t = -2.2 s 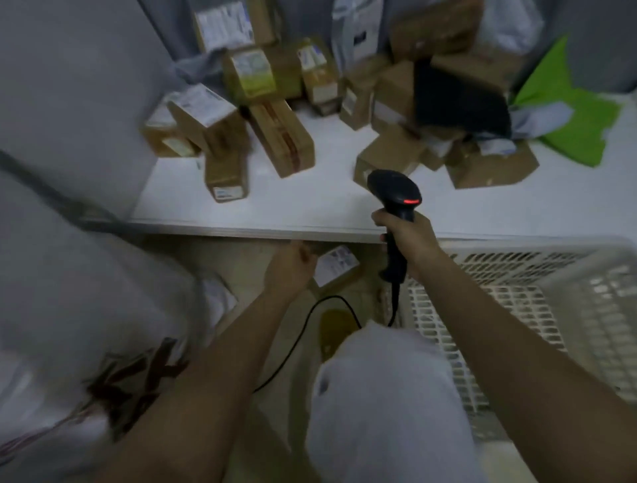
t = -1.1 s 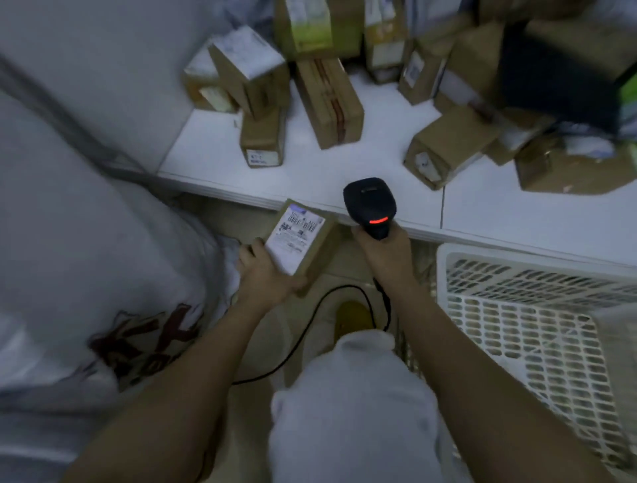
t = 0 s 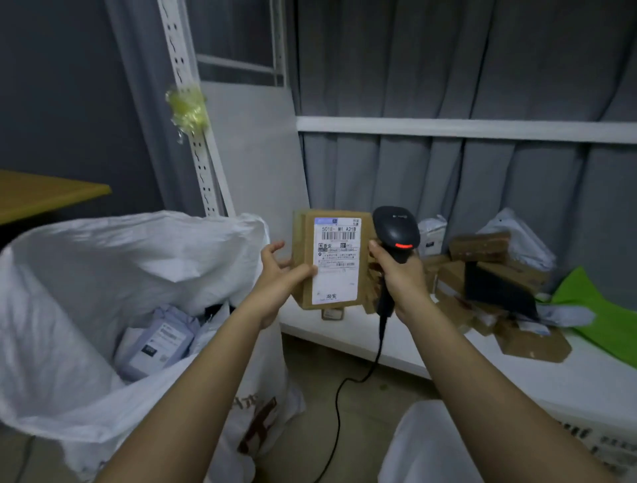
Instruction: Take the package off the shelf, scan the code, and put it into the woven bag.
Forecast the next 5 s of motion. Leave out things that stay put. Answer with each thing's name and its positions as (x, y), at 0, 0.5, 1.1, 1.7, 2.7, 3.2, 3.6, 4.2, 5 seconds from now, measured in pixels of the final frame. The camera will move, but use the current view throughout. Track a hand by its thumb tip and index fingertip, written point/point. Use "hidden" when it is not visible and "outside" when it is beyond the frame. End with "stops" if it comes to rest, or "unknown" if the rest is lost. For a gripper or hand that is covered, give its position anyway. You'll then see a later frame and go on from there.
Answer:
black barcode scanner: (395, 249) (356, 232) (345, 242) (326, 275) (399, 298) (388, 302) (402, 286) (406, 276) (389, 269)
flat cardboard box with white label: (334, 259) (272, 202) (239, 192) (205, 317) hidden hidden hidden (214, 314) (214, 314)
small cardboard box with large white label: (330, 269) (330, 269) (330, 269) (330, 269) (330, 271) (327, 268) (366, 288) (355, 277) (315, 225)
left hand: (313, 265)/(284, 240) (271, 214)/(242, 195) (231, 212)/(206, 199) (183, 298)/(173, 294) (352, 285)/(328, 277) (350, 266)/(323, 256) (383, 298)/(354, 260) (337, 274)/(334, 259) (312, 234)/(281, 211)
right hand: (371, 241)/(378, 241) (320, 243)/(333, 250) (309, 249)/(321, 259) (302, 275)/(307, 283) (383, 294)/(386, 299) (374, 299)/(376, 302) (386, 276)/(392, 280) (376, 278)/(378, 270) (356, 278)/(370, 281)

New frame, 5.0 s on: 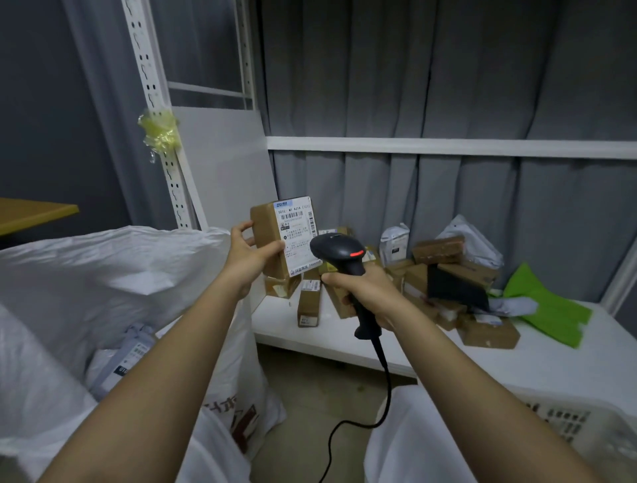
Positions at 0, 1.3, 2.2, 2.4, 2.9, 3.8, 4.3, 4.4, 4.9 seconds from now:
black barcode scanner: (349, 269) (290, 299) (406, 309) (387, 316) (365, 318) (313, 301) (302, 304) (303, 304) (310, 304)
small cardboard box with large white label: (286, 236) (149, 341) hidden hidden hidden hidden hidden hidden hidden
cardboard box with blue-dot label: (415, 318) (415, 318) (415, 318) (415, 318) (414, 313) (354, 318) (342, 327) (347, 314) (337, 319)
left hand: (282, 243)/(253, 223) (145, 338)/(128, 333) (403, 319)/(411, 313) (396, 325)/(392, 319) (371, 325)/(368, 320) (322, 308)/(321, 299) (310, 307)/(312, 304) (311, 306)/(313, 302) (317, 309)/(318, 302)
right hand: (322, 278)/(334, 280) (270, 302)/(273, 306) (413, 316)/(406, 309) (397, 326)/(384, 317) (388, 311)/(421, 306) (380, 298)/(358, 309) (370, 315)/(349, 317) (373, 311)/(352, 308) (346, 315)/(352, 304)

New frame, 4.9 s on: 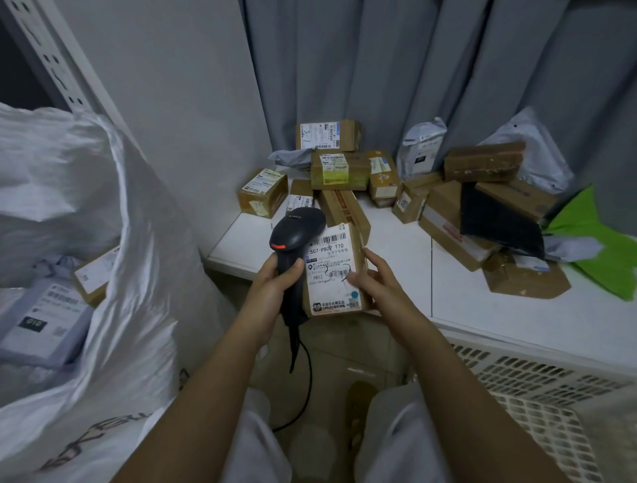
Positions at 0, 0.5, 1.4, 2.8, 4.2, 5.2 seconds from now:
black barcode scanner: (293, 253) (307, 267) (313, 271) outside (301, 237) (307, 221)
cardboard box with blue-dot label: (334, 269) (357, 269) (359, 267) outside hidden hidden
cardboard box with yellow tape: (340, 169) (340, 169) (340, 169) (340, 169) (340, 169) (346, 224)
long cardboard box with red-printed tape: (345, 211) (345, 211) (345, 211) (345, 211) (346, 228) (376, 283)
left hand: (302, 264)/(305, 249) (314, 277)/(319, 267) (318, 281)/(316, 267) outside (307, 241)/(303, 236) (314, 224)/(309, 220)
right hand: (349, 271)/(359, 250) (356, 285)/(391, 254) (357, 281)/(390, 251) outside (341, 237)/(355, 220) (361, 220)/(343, 188)

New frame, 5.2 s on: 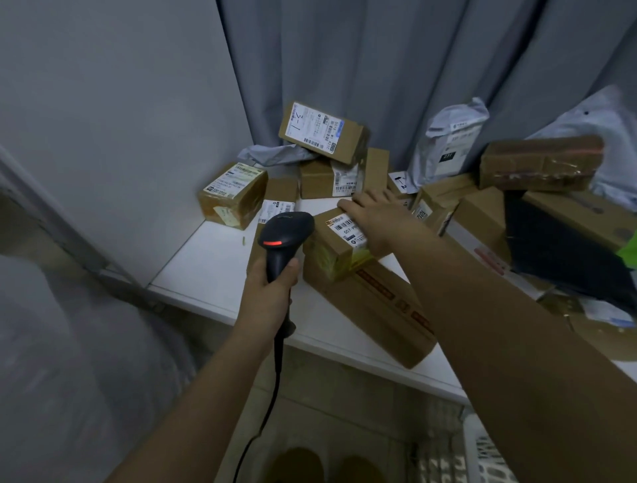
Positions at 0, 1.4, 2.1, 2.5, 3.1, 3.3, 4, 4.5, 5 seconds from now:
black barcode scanner: (282, 251) (155, 326) (235, 373) (257, 375) (203, 324) hidden hidden hidden hidden
cardboard box with yellow tape: (343, 242) (327, 287) (368, 286) (375, 283) (359, 250) (360, 136) outside outside outside
left hand: (291, 257)/(285, 248) (193, 328)/(181, 309) (252, 392)/(245, 370) (270, 393)/(264, 367) (231, 363)/(224, 324) unknown
right hand: (364, 243)/(340, 195) (403, 349)/(420, 304) (403, 337)/(446, 305) (413, 333)/(455, 304) (432, 329)/(492, 295) unknown

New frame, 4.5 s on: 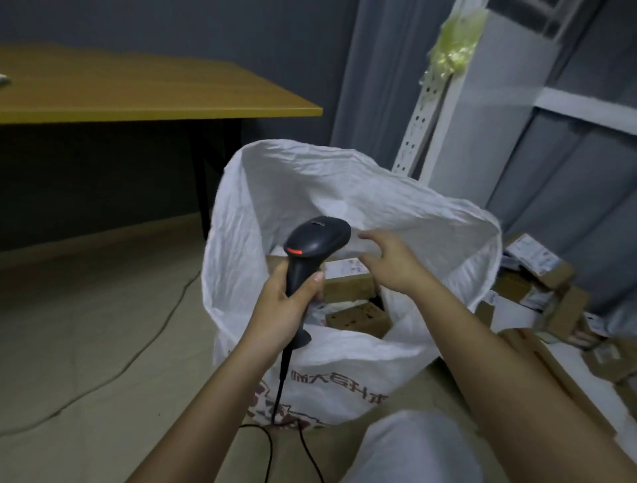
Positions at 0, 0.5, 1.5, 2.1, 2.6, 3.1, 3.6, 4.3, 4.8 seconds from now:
black barcode scanner: (308, 259) (592, 336) (469, 320) (530, 321) (540, 335) (539, 347) (526, 367) (519, 365) (552, 341)
cardboard box with yellow tape: (309, 266) (269, 280) stops
long narrow cardboard box: hidden hidden (487, 311) (582, 336) (596, 343) (571, 373) (558, 390) (554, 393) (588, 351)
left hand: (318, 271)/(318, 263) (597, 360)/(601, 345) (475, 328)/(473, 324) (561, 333)/(529, 318) (577, 362)/(538, 332) (547, 365)/(542, 348) (521, 385)/(523, 364) (515, 382)/(515, 355) (554, 364)/(557, 337)
right hand: (363, 250)/(363, 229) (636, 369)/(628, 355) (471, 322)/(496, 316) (571, 388)/(622, 365) (605, 385)/(618, 374) (593, 411)/(607, 390) (590, 425)/(596, 401) (588, 425)/(592, 398) (605, 402)/(630, 380)

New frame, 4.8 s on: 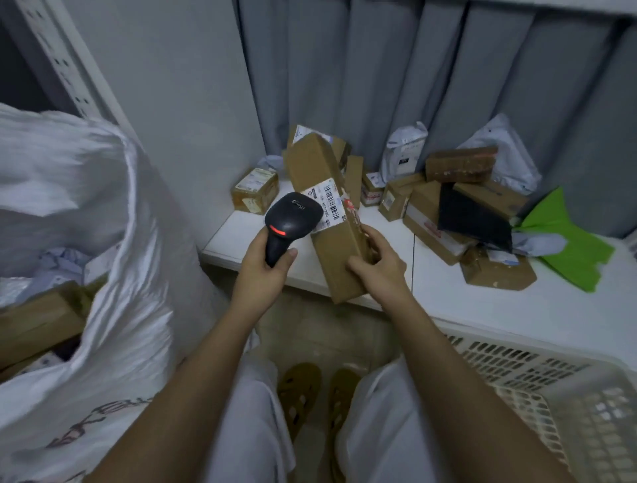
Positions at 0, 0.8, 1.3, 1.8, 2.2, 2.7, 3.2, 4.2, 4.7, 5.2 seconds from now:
black barcode scanner: (286, 229) hidden outside (162, 215) (318, 223) (317, 232) (270, 218) (254, 230) (273, 237) (275, 240)
long narrow cardboard box: (328, 217) outside outside outside hidden hidden hidden hidden hidden hidden
long cardboard box with red-printed tape: (382, 265) (382, 265) (382, 265) (382, 265) (366, 261) (359, 265) (338, 217) (328, 232) (324, 252) (347, 248)
right hand: (349, 256)/(363, 224) outside outside (279, 219)/(269, 206) (376, 281)/(379, 264) (357, 274)/(378, 246) (343, 227)/(343, 231) (343, 245)/(326, 243) (314, 258)/(329, 250) (337, 261)/(359, 250)

